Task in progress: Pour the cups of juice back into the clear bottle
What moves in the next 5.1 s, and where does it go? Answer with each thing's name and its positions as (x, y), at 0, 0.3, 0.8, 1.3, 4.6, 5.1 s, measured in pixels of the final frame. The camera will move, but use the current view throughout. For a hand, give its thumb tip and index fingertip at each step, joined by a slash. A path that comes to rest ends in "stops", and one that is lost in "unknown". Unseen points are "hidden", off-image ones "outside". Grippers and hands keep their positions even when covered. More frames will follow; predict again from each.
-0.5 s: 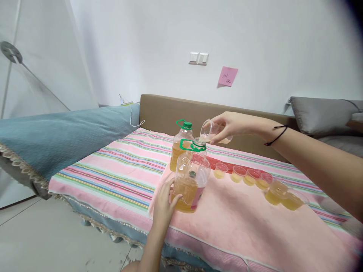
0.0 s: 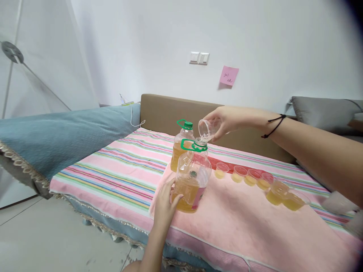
clear plastic cup: (210, 128) (205, 130) (204, 134) (215, 132) hidden hidden
clear plastic cup: (275, 196) (275, 196) (275, 196) (275, 196) (285, 187) (284, 188)
right hand: (208, 143)/(205, 135) (204, 140)/(194, 132) (202, 134)/(190, 137) (214, 134)/(199, 132) (275, 191)/(278, 187) (272, 185)/(278, 188)

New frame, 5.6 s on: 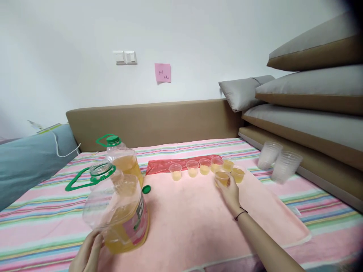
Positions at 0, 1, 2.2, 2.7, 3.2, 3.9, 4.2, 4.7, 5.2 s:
clear plastic cup: (223, 179) (137, 168) (118, 165) (118, 164) (118, 163) (121, 159) (119, 159) (118, 158) (115, 158)
right hand: (216, 178)/(223, 172) (124, 175)/(137, 154) (108, 180)/(117, 155) (107, 179)/(116, 155) (107, 179)/(115, 154) (114, 175)/(117, 150) (113, 174)/(113, 151) (113, 172)/(113, 151) (114, 173)/(107, 152)

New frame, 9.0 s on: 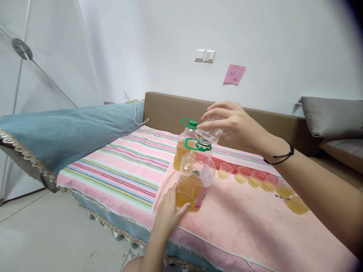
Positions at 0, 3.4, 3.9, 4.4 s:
clear plastic cup: (210, 131) outside hidden hidden
right hand: (214, 128)/(196, 132) outside (329, 206)/(329, 202) (298, 194)/(305, 192)

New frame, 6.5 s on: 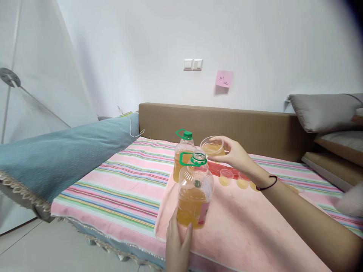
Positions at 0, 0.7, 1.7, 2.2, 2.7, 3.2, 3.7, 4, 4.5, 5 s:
clear plastic cup: (213, 149) (214, 147) (215, 146) (214, 145) (214, 145) (213, 145) (210, 144) (208, 143) (204, 144) (202, 144)
right hand: (207, 157)/(208, 142) (209, 157)/(208, 141) (210, 156)/(207, 140) (212, 154)/(207, 139) (214, 153)/(206, 138) (214, 152)/(204, 138) (215, 149)/(202, 139) (214, 147)/(201, 138) (212, 143)/(196, 139) (206, 137)/(193, 140)

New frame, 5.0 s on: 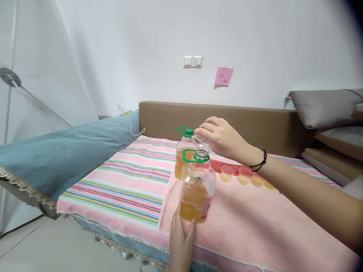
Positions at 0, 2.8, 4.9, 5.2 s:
clear plastic cup: (204, 140) outside hidden hidden
clear plastic cup: hidden (302, 177) (296, 181) (294, 180)
right hand: (208, 133)/(196, 136) outside (287, 180)/(292, 176) (286, 178)/(291, 175)

